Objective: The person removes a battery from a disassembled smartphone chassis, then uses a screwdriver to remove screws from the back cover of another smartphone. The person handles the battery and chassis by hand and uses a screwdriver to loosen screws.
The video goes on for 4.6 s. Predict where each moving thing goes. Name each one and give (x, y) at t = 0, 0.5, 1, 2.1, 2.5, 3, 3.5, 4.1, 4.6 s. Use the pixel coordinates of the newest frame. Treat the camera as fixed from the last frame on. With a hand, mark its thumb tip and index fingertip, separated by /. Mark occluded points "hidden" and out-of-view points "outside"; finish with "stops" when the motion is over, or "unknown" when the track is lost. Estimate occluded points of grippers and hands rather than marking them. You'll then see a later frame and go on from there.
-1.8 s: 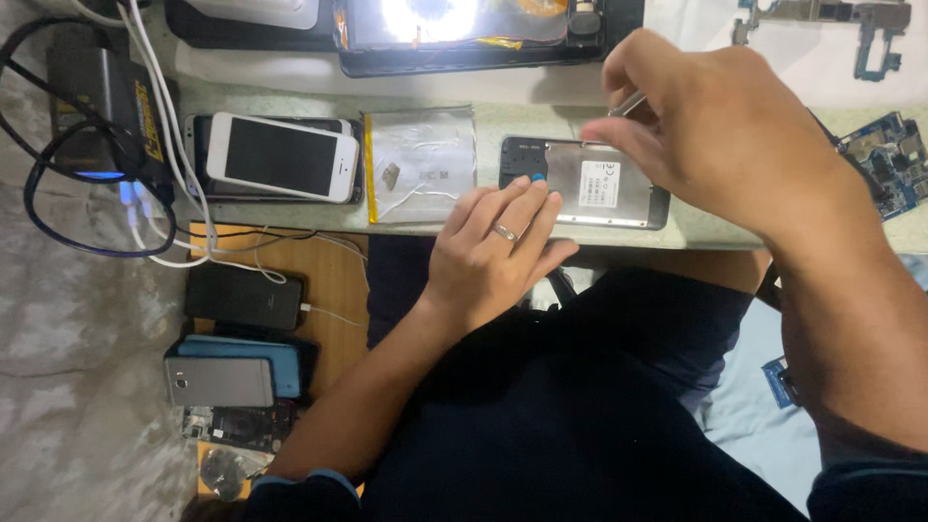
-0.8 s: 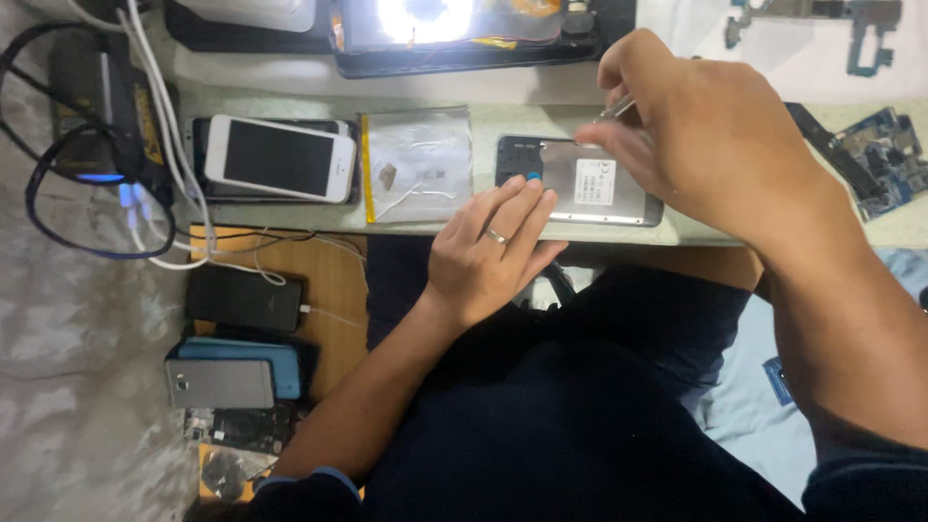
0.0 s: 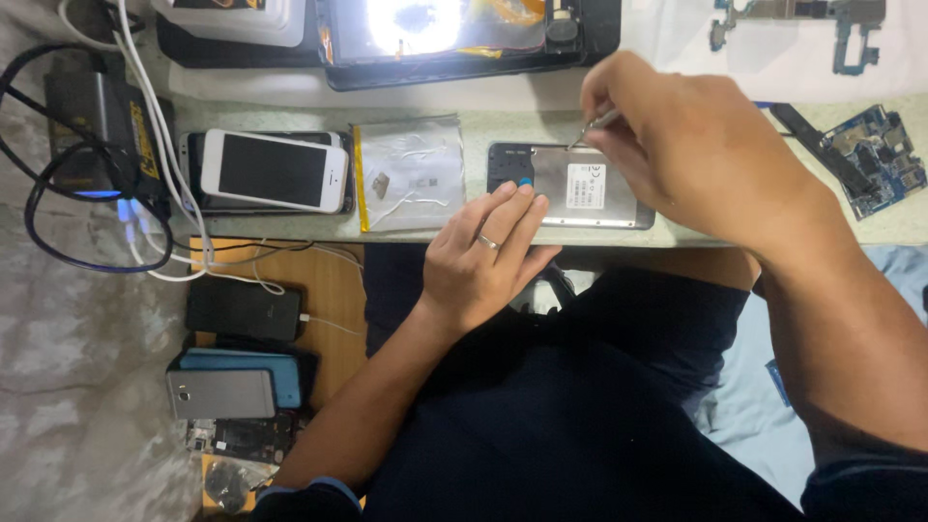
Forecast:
silver precision screwdriver with red cap: (605, 120) (588, 121) (577, 124) (555, 121) (566, 110) (566, 115) (560, 127) (572, 170) (570, 176)
left hand: (551, 242)/(540, 199) (554, 241)/(541, 197) (555, 242)/(543, 198) (522, 235)/(520, 203) stops
right hand: (590, 130)/(598, 96) (565, 138)/(582, 102) (554, 144)/(569, 110) (534, 138)/(540, 100) (549, 121)/(575, 86) (547, 127)/(571, 91) (542, 139)/(553, 101) (558, 187)/(566, 152) (552, 191)/(566, 158)

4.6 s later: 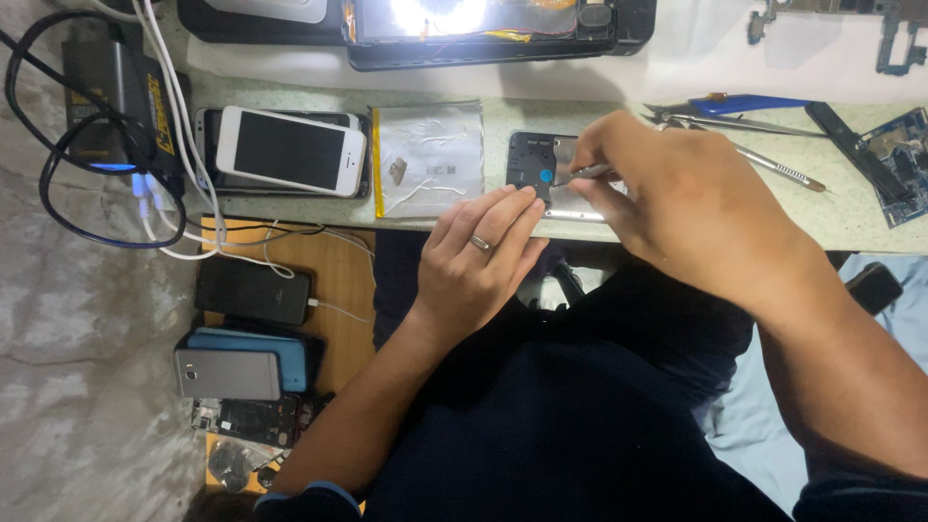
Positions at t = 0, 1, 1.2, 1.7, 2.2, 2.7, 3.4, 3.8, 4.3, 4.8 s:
silver precision screwdriver with red cap: (594, 171) (575, 165) (581, 168) (580, 169) (584, 167) (578, 179) (609, 196) (610, 201) (602, 202) (597, 204)
left hand: (540, 235)/(538, 200) (539, 234)/(539, 199) (539, 234)/(532, 199) (542, 236)/(528, 210) (548, 238)/(534, 212) (544, 218)/(538, 195) (552, 223)/(542, 193) (538, 209)/(538, 203) stops
right hand: (575, 186)/(592, 153) (562, 180)/(578, 145) (569, 184)/(577, 151) (581, 187)/(575, 146) (573, 186)/(577, 140) (566, 198)/(585, 150) (590, 211)/(621, 169) (584, 218)/(613, 183) (576, 217)/(598, 187) (572, 219)/(592, 188)

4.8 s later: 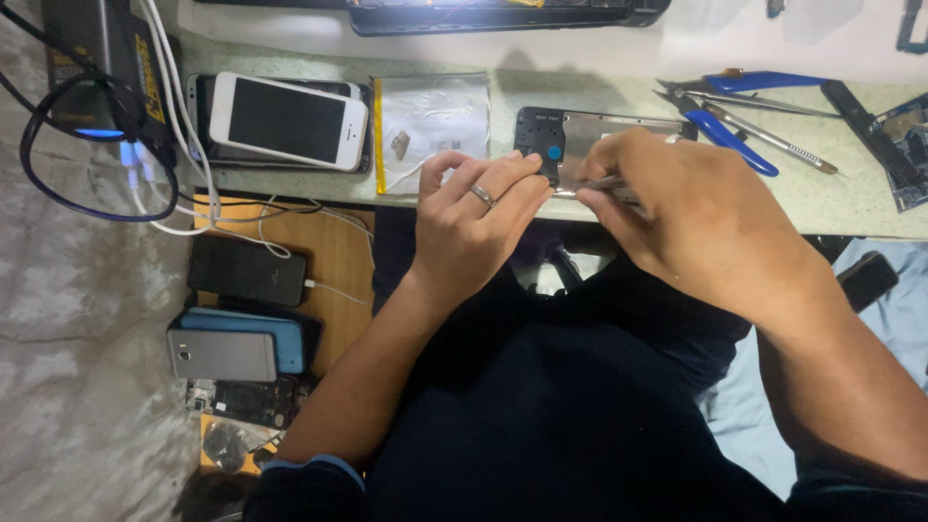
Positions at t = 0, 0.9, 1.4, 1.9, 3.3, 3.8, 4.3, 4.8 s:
silver precision screwdriver with red cap: (606, 183) (572, 183) (578, 181) (589, 176) (608, 185) (781, 158) (816, 185) (853, 193)
smartphone with exposed metal back plate and white label: (590, 152) (582, 146) (583, 152) (586, 151) (593, 158) (605, 164) stops
left hand: (542, 187)/(541, 183) (542, 193)/(541, 179) (544, 193)/(536, 190) (545, 195)/(543, 186) (550, 197)/(545, 189) (575, 157)/(581, 151) (618, 100)/(628, 95) outside/(609, 5)
right hand: (579, 198)/(602, 166) (574, 194)/(578, 160) (569, 200)/(588, 147) (579, 192)/(598, 149) (584, 202)/(608, 166) (755, 169)/(826, 147) (786, 187)/(866, 179) (828, 196)/(907, 196)

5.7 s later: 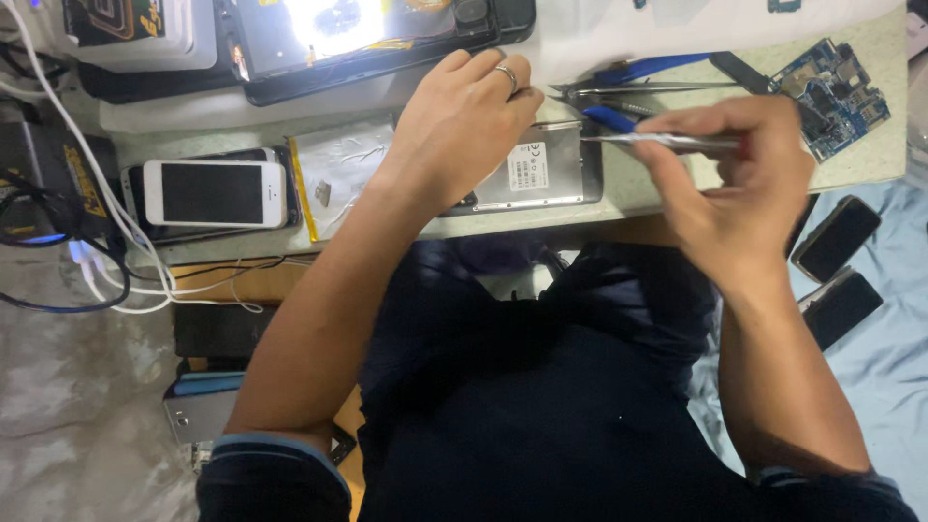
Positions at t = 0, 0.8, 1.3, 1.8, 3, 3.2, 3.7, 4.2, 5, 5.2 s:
silver precision screwdriver with red cap: (670, 141) (610, 119) (597, 120) (575, 110) (548, 117) (535, 123) (531, 120) (525, 113) stops
left hand: (519, 117)/(528, 104) (404, 254)/(383, 226) (386, 173)/(408, 170) (389, 184)/(412, 183) (469, 294)/(451, 268) (509, 229)/(478, 135) (532, 209)/(505, 111) stops
right hand: (646, 141)/(703, 127) (588, 122)/(623, 96) (565, 129)/(604, 107) (544, 122)/(578, 96) (525, 130)/(555, 101) (523, 142)/(537, 110) (522, 139)/(525, 104) (507, 133)/(523, 94) stops

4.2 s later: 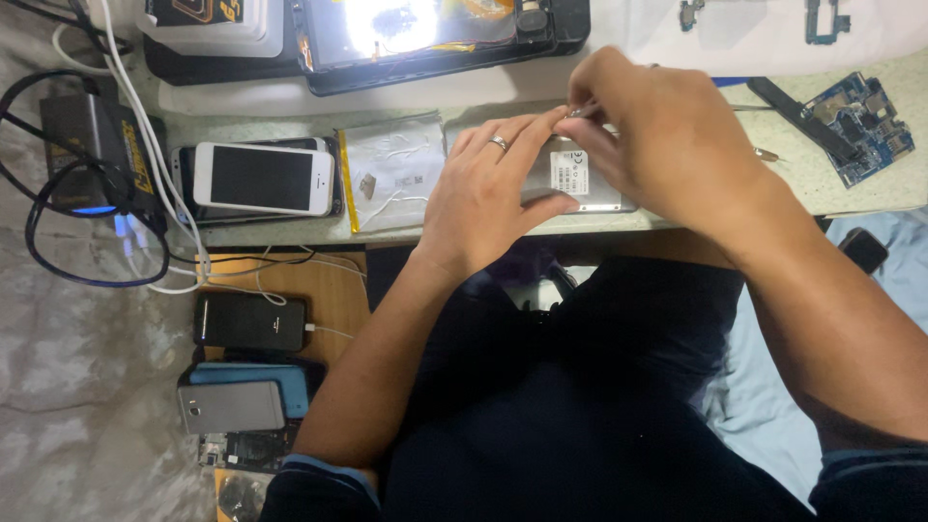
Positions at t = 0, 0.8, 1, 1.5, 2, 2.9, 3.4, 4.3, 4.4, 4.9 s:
silver precision screwdriver with red cap: (583, 110) (587, 111) (582, 109) (569, 97) (566, 106) (575, 106) (620, 114) (644, 110) (646, 110) (632, 109)
left hand: (574, 207)/(560, 108) (577, 207)/(560, 111) (575, 208)/(557, 113) (579, 212)/(532, 79) (579, 211)/(520, 66) (581, 214)/(529, 70) (571, 175)/(545, 101) (552, 162)/(550, 152) stops
right hand: (562, 129)/(584, 92) (565, 125)/(587, 95) (560, 126)/(587, 94) (553, 114)/(570, 75) (553, 111)/(567, 75) (557, 122)/(571, 83) (600, 129)/(624, 86) (618, 124)/(647, 92) (615, 119)/(648, 92) (598, 119)/(632, 91)

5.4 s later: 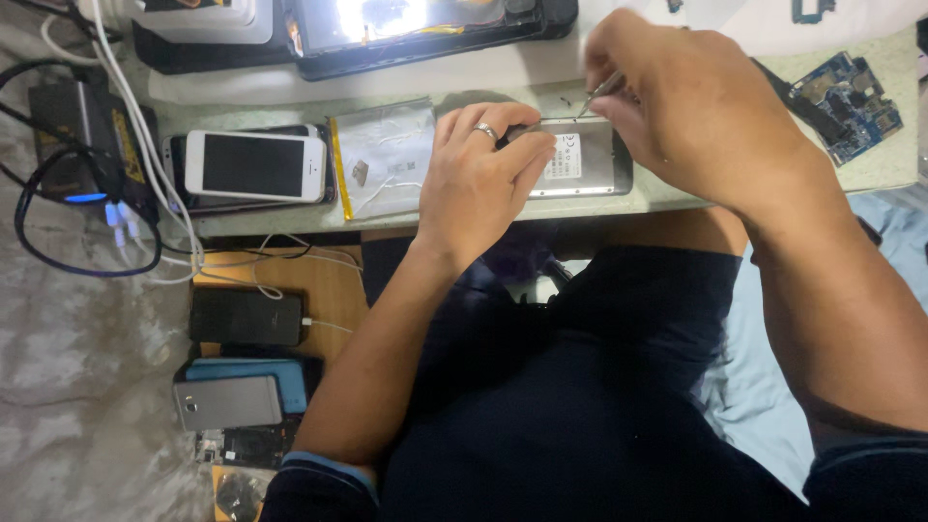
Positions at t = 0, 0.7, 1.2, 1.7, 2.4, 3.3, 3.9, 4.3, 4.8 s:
silver precision screwdriver with red cap: (606, 86) (615, 79) (611, 70) (612, 74) (650, 92) (710, 96) (702, 104) (696, 106) (660, 93)
left hand: (548, 153)/(544, 146) (542, 97)/(544, 97) (536, 184)/(521, 103) (534, 201)/(520, 103) (580, 124)/(572, 107) (581, 110)/(566, 100) (576, 219)/(558, 130) stops
right hand: (592, 100)/(607, 67) (599, 92)/(624, 64) (597, 93)/(620, 44) (586, 84)/(606, 51) (632, 108)/(671, 71) (685, 108)/(723, 79) (668, 114)/(710, 79) (668, 118)/(705, 91) (637, 119)/(647, 84)

